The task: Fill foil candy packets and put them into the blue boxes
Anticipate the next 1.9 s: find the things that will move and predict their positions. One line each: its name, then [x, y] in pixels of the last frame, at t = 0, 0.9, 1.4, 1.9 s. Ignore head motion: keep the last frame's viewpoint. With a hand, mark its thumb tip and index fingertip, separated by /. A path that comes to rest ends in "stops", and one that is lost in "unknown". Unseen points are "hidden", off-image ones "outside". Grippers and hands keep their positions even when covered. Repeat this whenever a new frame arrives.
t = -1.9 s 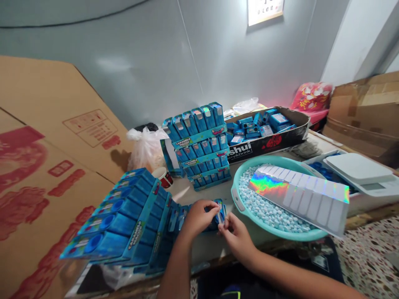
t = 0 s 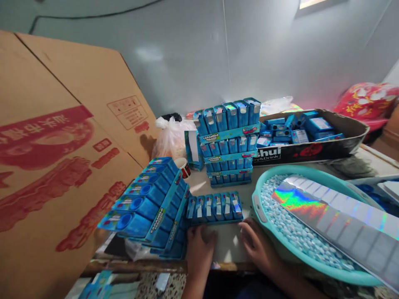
tray of unsealed blue candy boxes: [143, 199] [143, 199] [164, 221] [226, 249]
left hand: [212, 233]/[206, 228] [150, 230]/[83, 236] [175, 242]/[114, 237] [217, 278]/[190, 241]

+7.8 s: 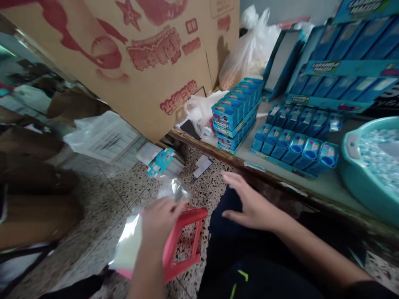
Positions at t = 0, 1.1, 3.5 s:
clear plastic bag: [173, 191] [216, 182] [186, 174]
left hand: [178, 201]/[170, 214] [233, 207]/[231, 210] [180, 239]/[185, 228]
right hand: [225, 212]/[220, 179] [225, 194]/[221, 186] [195, 198]/[176, 200]

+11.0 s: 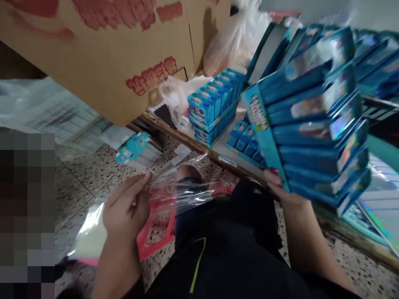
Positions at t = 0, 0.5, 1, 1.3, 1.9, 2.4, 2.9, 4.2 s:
tray of blue candy boxes with foil seals: hidden hidden [228, 203] [221, 207] [188, 210] [185, 206] [192, 206] [191, 206]
clear plastic bag: [181, 183] [174, 189] [182, 168] [177, 172] [174, 153] [151, 157] [170, 156] [170, 155]
left hand: [147, 185]/[150, 172] [164, 190]/[169, 183] [184, 189]/[193, 175] [180, 194]/[192, 180] [176, 177]/[177, 173] [170, 187]/[169, 185] [171, 180]/[169, 176] [166, 185]/[170, 181]

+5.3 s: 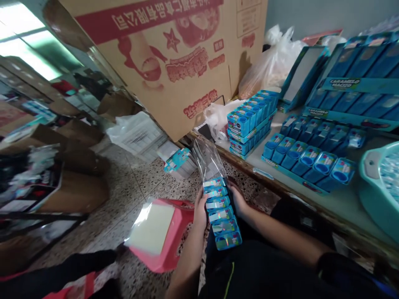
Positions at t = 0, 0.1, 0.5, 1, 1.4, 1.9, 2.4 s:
tray of blue candy boxes with foil seals: [221, 213] [223, 214] [224, 203] [223, 202] [227, 204] [224, 203] [226, 208]
clear plastic bag: [209, 162] [208, 162] [207, 169] [211, 170] [216, 172] [217, 176] [222, 196]
right hand: [228, 184]/[221, 180] [228, 184]/[221, 181] [225, 181]/[223, 182] [226, 176]/[222, 177] [232, 185]/[227, 186] [234, 191]/[229, 194] [244, 218]/[242, 223]

